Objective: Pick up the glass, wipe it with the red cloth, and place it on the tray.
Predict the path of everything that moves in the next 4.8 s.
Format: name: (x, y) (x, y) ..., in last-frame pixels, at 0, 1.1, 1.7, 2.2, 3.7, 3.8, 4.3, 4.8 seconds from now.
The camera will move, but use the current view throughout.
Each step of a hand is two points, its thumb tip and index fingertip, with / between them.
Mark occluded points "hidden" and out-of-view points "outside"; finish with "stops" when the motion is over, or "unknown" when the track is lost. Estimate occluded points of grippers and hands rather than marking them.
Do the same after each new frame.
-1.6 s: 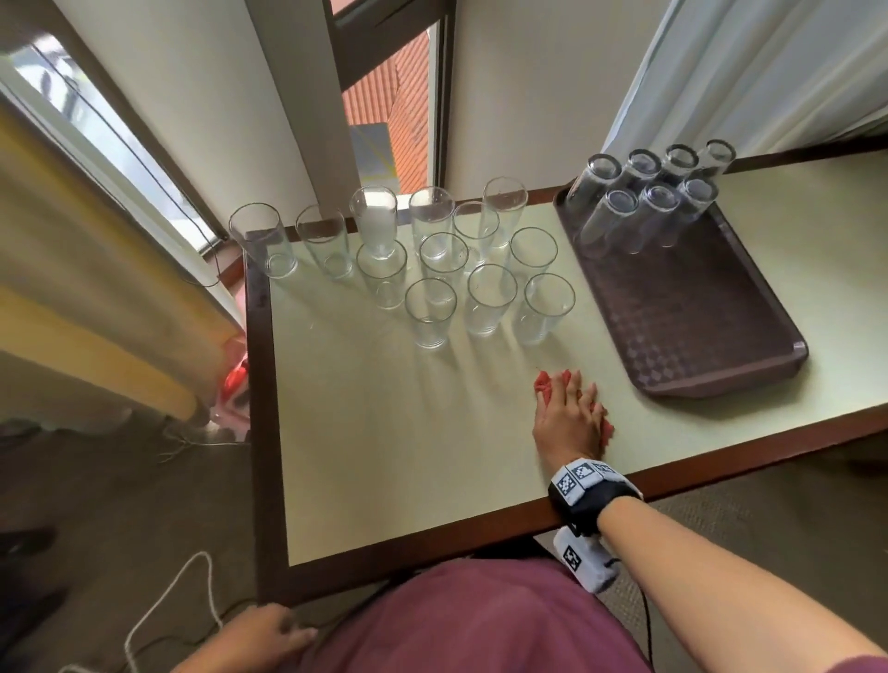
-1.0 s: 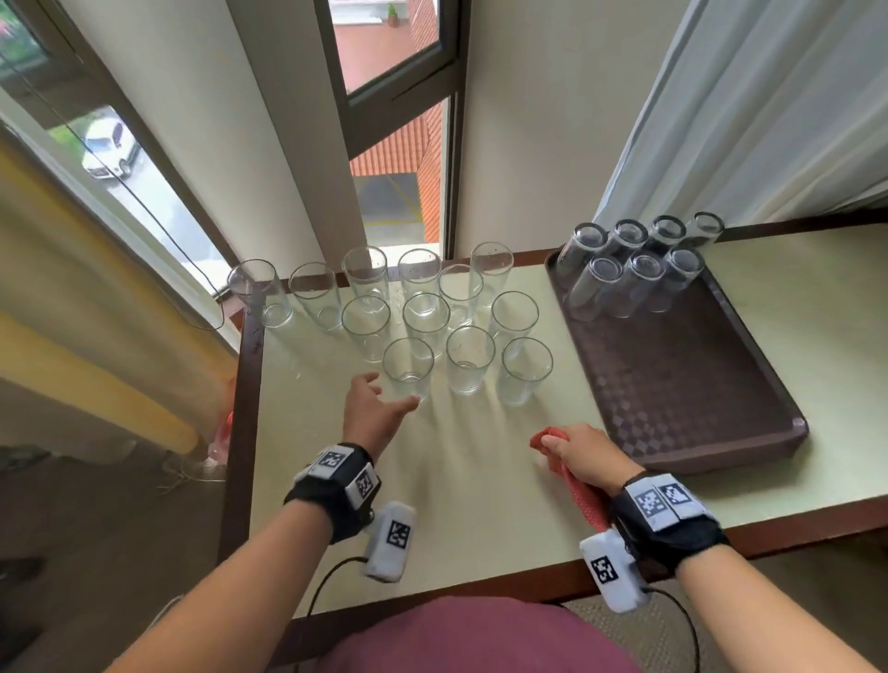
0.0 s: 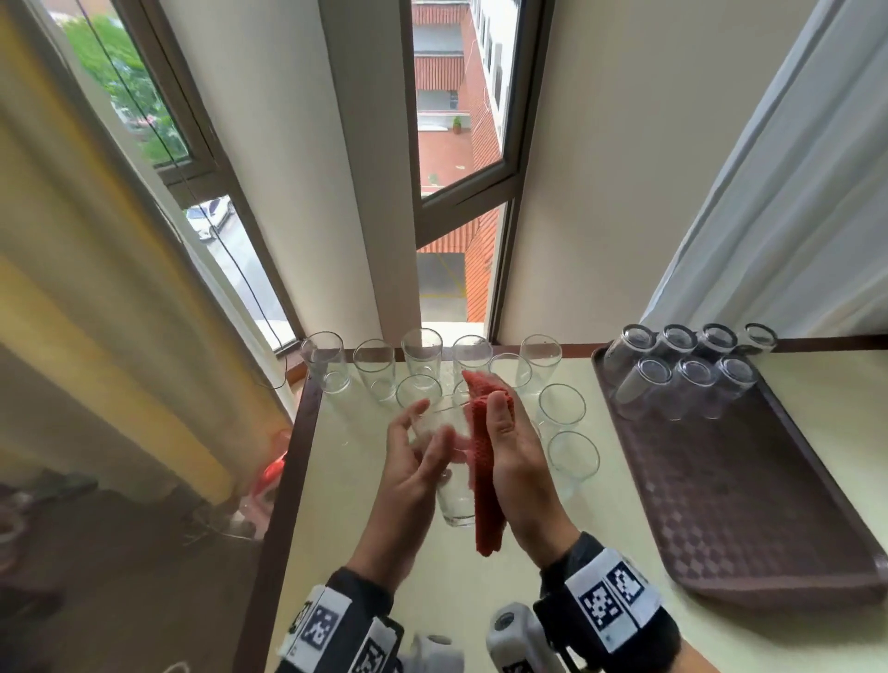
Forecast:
red cloth: (483, 465) (396, 511) (492, 504) (505, 496) (516, 517) (512, 527) (506, 527) (503, 527)
clear drinking glass: (451, 465) (393, 494) (472, 488) (482, 488) (486, 499) (481, 496) (475, 500) (474, 503)
left hand: (451, 432)/(439, 402) (376, 440)/(403, 425) (461, 430)/(485, 420) (476, 435)/(488, 420) (502, 450)/(474, 410) (479, 442)/(462, 407) (476, 457)/(456, 403) (477, 439)/(463, 405)
right hand: (497, 392)/(466, 375) (379, 458)/(412, 392) (482, 439)/(484, 394) (489, 425)/(487, 395) (506, 432)/(501, 391) (502, 448)/(506, 388) (501, 439)/(492, 388) (500, 440)/(489, 391)

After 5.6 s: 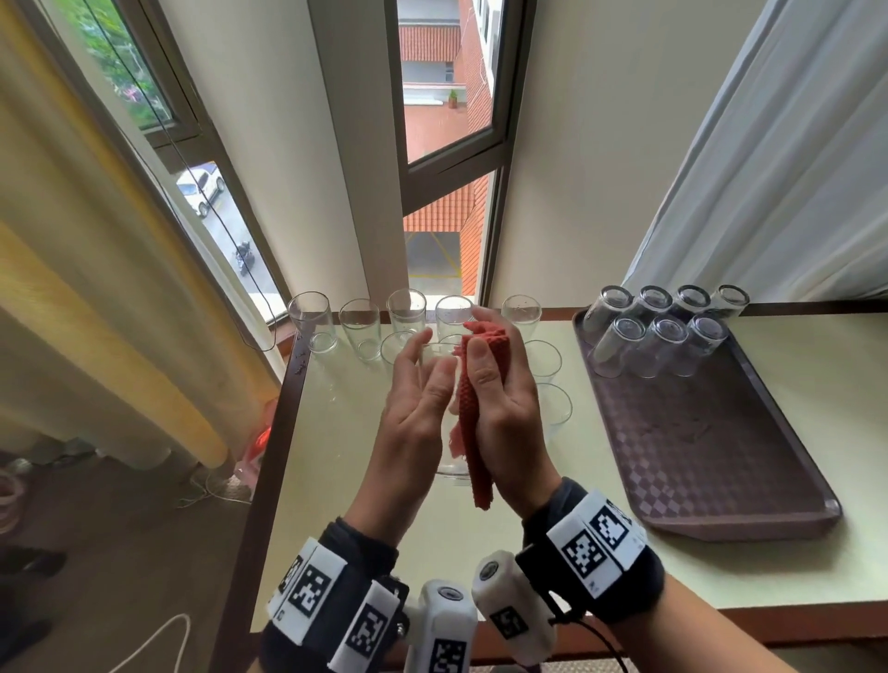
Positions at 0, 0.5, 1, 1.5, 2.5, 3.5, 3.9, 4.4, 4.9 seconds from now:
red cloth: (472, 419) (467, 407) (474, 400) (479, 410) (454, 406) (479, 466) (474, 437) (461, 426) (461, 425)
clear drinking glass: (450, 411) (448, 398) (455, 391) (458, 399) (433, 397) (434, 416) (422, 422) (411, 410) (420, 393)
left hand: (445, 362)/(439, 324) (454, 342)/(434, 325) (465, 340)/(439, 320) (476, 346)/(441, 321) (448, 354)/(418, 322) (438, 415)/(408, 356) (422, 386)/(411, 387) (427, 367)/(400, 373) (456, 402)/(395, 350)
right hand: (473, 341)/(468, 308) (466, 339)/(475, 300) (478, 340)/(475, 302) (480, 340)/(479, 306) (461, 335)/(446, 316) (476, 372)/(441, 394) (457, 383)/(457, 392) (457, 357)/(443, 371) (466, 354)/(448, 366)

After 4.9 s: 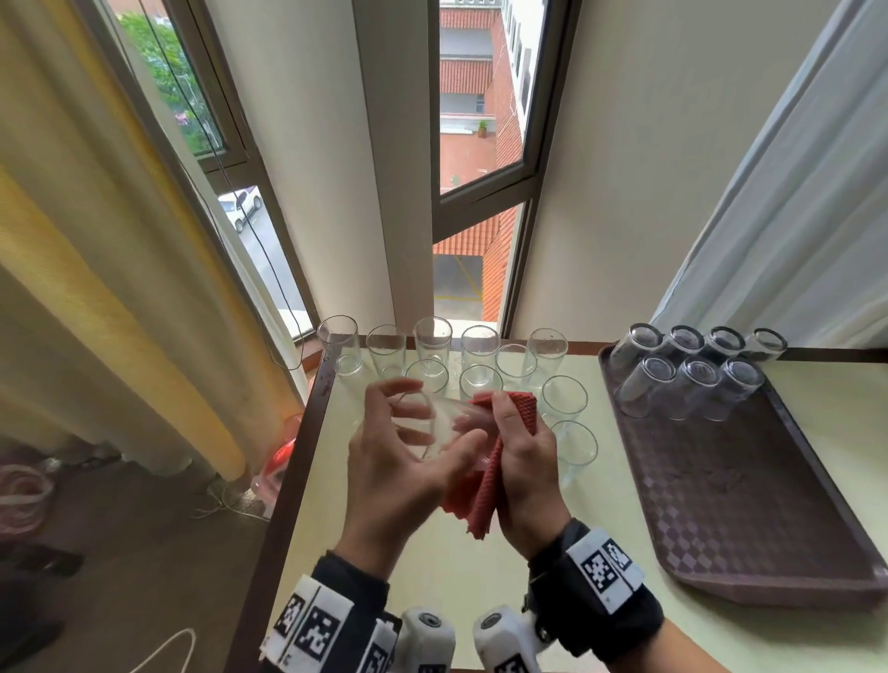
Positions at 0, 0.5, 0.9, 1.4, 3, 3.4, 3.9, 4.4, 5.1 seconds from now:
red cloth: (487, 465) (494, 463) (513, 455) (507, 473) (472, 554) (467, 557) (465, 566) stops
clear drinking glass: (447, 429) (453, 404) (480, 444) (476, 463) (299, 541) (323, 503) (473, 528) hidden hidden
left hand: (484, 442)/(425, 386) (499, 418)/(436, 359) (526, 484)/(491, 391) (515, 504)/(475, 434) (334, 549)/(316, 481) (344, 494)/(342, 459) (469, 564)/(464, 503) unknown
right hand: (493, 391)/(474, 402) (486, 396)/(474, 410) (501, 395)/(474, 374) (458, 424)/(435, 381) (406, 600)/(438, 507) (430, 526)/(444, 500) (493, 516)/(470, 510) unknown

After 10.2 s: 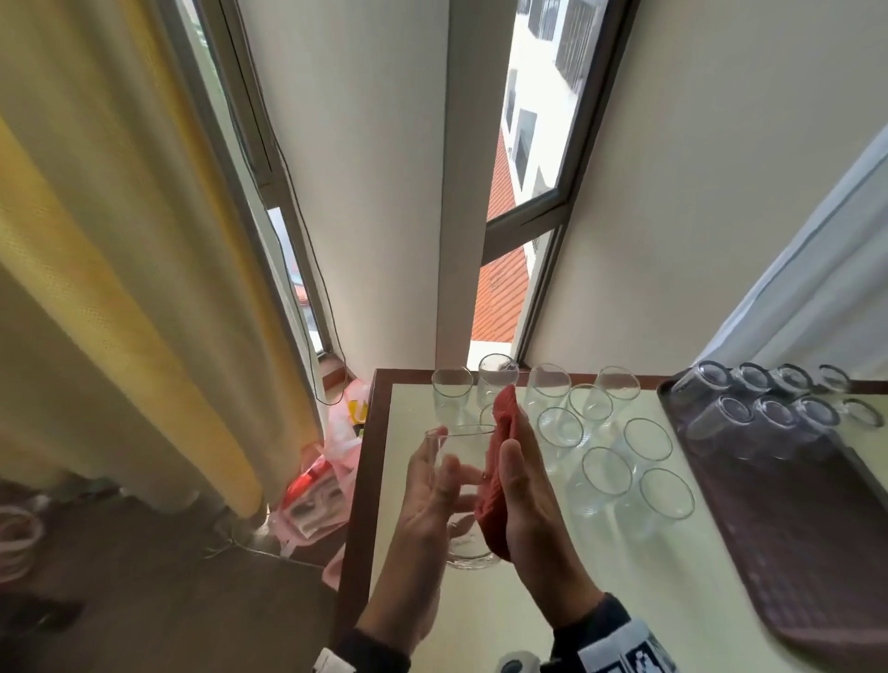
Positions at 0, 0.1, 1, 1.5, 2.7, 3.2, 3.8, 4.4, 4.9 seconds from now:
red cloth: (497, 472) (500, 475) (641, 502) (615, 510) (635, 475) (626, 473) (619, 509) (628, 503) (639, 494)
clear drinking glass: (469, 500) (468, 502) (574, 500) (580, 504) (616, 485) (610, 489) (593, 492) (602, 498) (617, 500)
left hand: (448, 452)/(454, 424) (452, 447)/(461, 425) (572, 442)/(572, 435) (588, 463)/(565, 427) (625, 452)/(601, 400) (634, 462)/(594, 397) (615, 435)/(581, 396) (612, 440)/(582, 398) (627, 464)/(597, 409)
right hand: (507, 456)/(505, 387) (514, 453)/(516, 387) (686, 472)/(627, 392) (606, 492)/(611, 412) (645, 425)/(621, 371) (639, 406)/(602, 387) (622, 454)/(597, 400) (635, 438)/(613, 388) (640, 435)/(612, 388)

